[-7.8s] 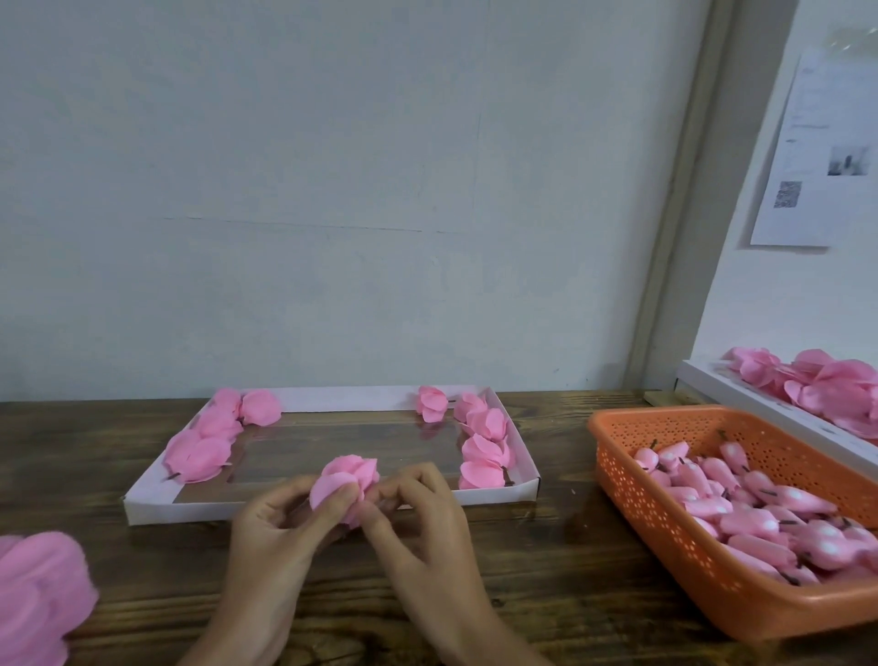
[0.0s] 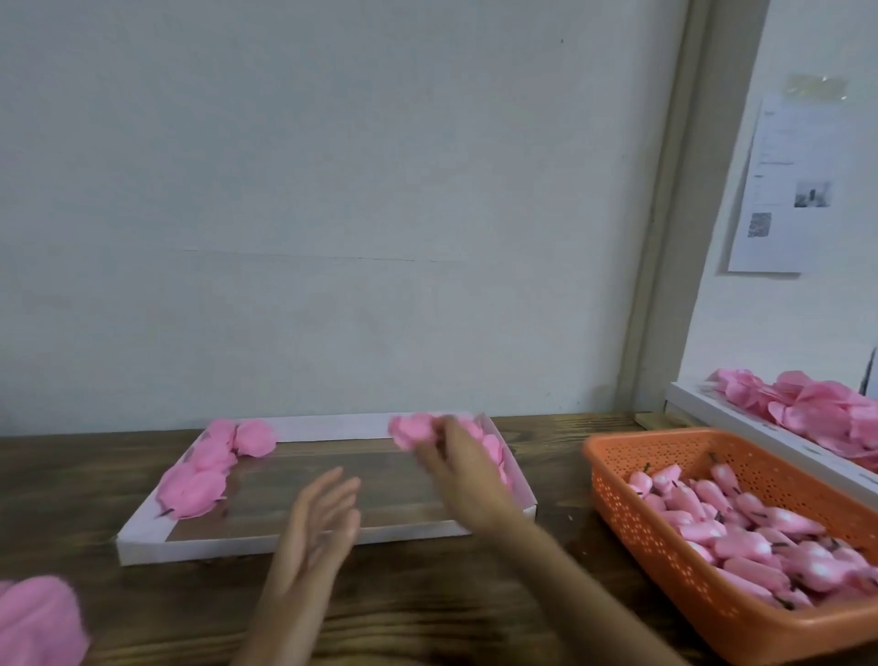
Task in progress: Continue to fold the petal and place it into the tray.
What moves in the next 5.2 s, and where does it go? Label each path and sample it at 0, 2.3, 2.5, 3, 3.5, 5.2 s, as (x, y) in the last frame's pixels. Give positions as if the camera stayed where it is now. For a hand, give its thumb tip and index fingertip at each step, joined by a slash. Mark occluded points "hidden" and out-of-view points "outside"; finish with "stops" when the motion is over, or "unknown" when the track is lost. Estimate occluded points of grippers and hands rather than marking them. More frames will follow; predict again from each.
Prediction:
folded pink fabric flower: (413, 431) (435, 447) stops

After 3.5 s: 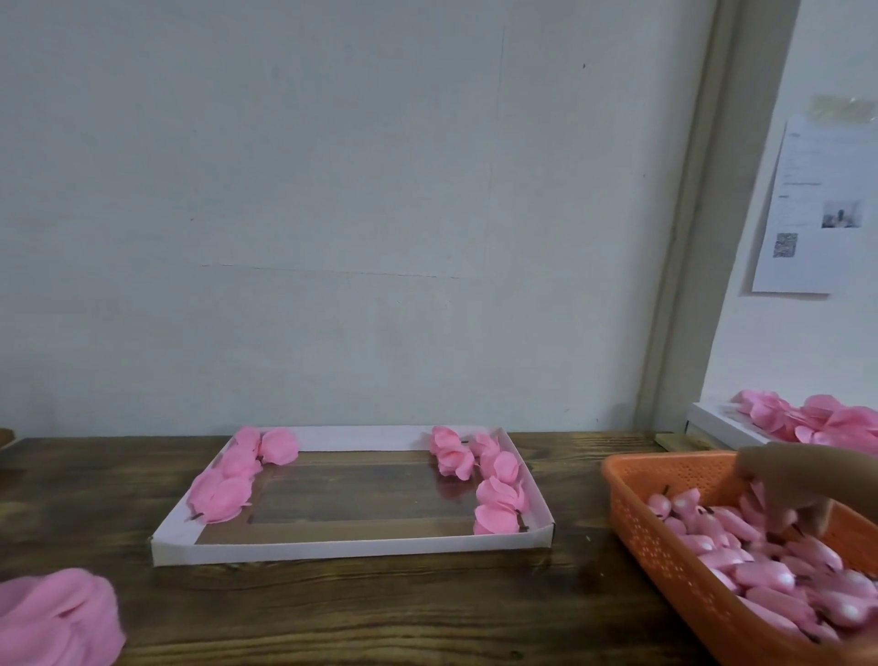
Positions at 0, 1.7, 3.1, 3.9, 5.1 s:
pink foam flower bud: hidden hidden (468, 552) (493, 523) (474, 538)
pink five-lobed petal piece: hidden hidden (416, 591) (443, 567) (423, 572)
pink five-lobed petal piece: hidden hidden (410, 629) (401, 605) (413, 655)

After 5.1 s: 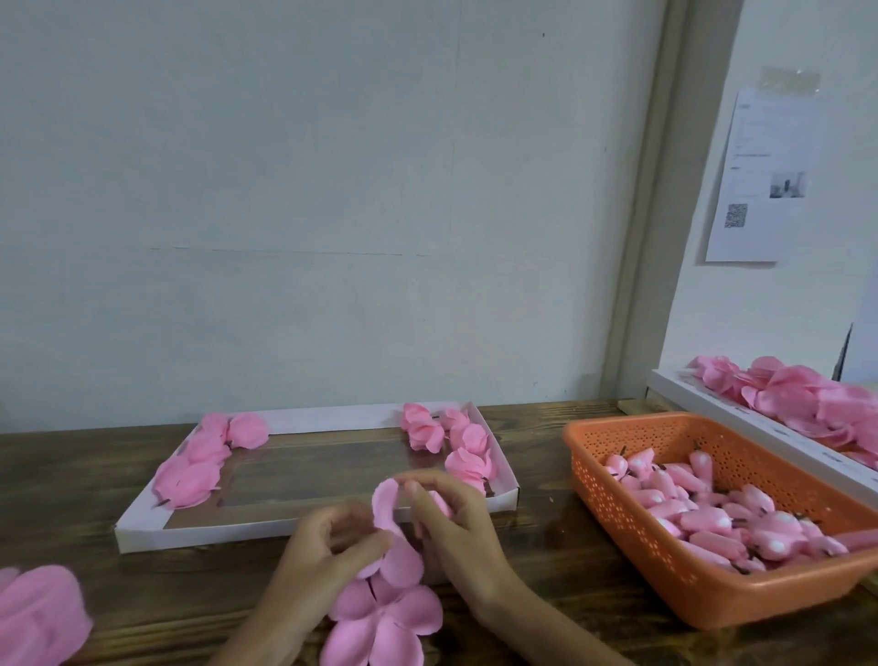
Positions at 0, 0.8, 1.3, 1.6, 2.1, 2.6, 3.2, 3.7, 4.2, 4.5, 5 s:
pink foam flower bud: (439, 504) (433, 513) (427, 477) (421, 479) (390, 515) (389, 515) (393, 517) (401, 506) (403, 499) (402, 506) (399, 519)
pink five-lobed petal piece: (391, 538) (370, 541) (348, 524) (337, 517) (349, 520) (356, 524) (366, 524) (372, 545) (382, 541) (376, 533) (378, 544)
left hand: (390, 544)/(396, 537) (394, 524)/(375, 553) (361, 499)/(361, 520) (359, 497)/(339, 538) (356, 501)/(368, 527) (365, 504)/(372, 533) (379, 513)/(399, 519) (382, 513)/(402, 499) (388, 514)/(389, 499) (366, 510)/(372, 504) (383, 516)/(389, 502)
right hand: (409, 484)/(393, 496) (387, 516)/(403, 526) (417, 477)/(405, 463) (408, 485)/(407, 474) (381, 524)/(386, 503) (389, 526)/(384, 507) (391, 530)/(391, 479) (381, 523)/(399, 501) (384, 512)/(387, 495) (384, 522)/(389, 502) (372, 542)/(384, 513)

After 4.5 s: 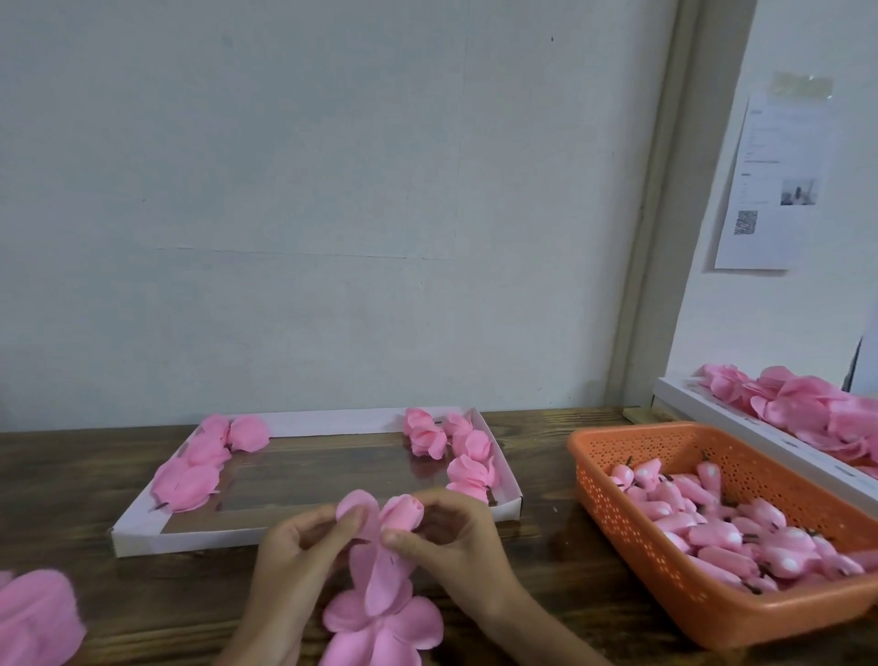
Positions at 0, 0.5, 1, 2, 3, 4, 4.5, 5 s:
pink foam flower bud: (403, 515) (400, 529) (402, 527) (404, 513) (405, 516) (396, 534) (412, 513) (380, 547)
pink five-lobed petal piece: (376, 542) (378, 554) (387, 552) (383, 536) (391, 544) (386, 541) (393, 522) (376, 556)
left hand: (366, 519)/(372, 512) (383, 525)/(390, 511) (403, 533)/(405, 521) (369, 522)/(372, 516) (385, 526)/(399, 510) (373, 539)/(368, 523) (359, 521)/(367, 494) (373, 501)/(396, 505)
right hand: (385, 531)/(390, 511) (371, 552)/(385, 522) (383, 538)/(412, 524) (389, 527)/(393, 505) (386, 529)/(396, 506) (377, 557)/(398, 533) (390, 533)/(415, 517) (353, 572)/(378, 546)

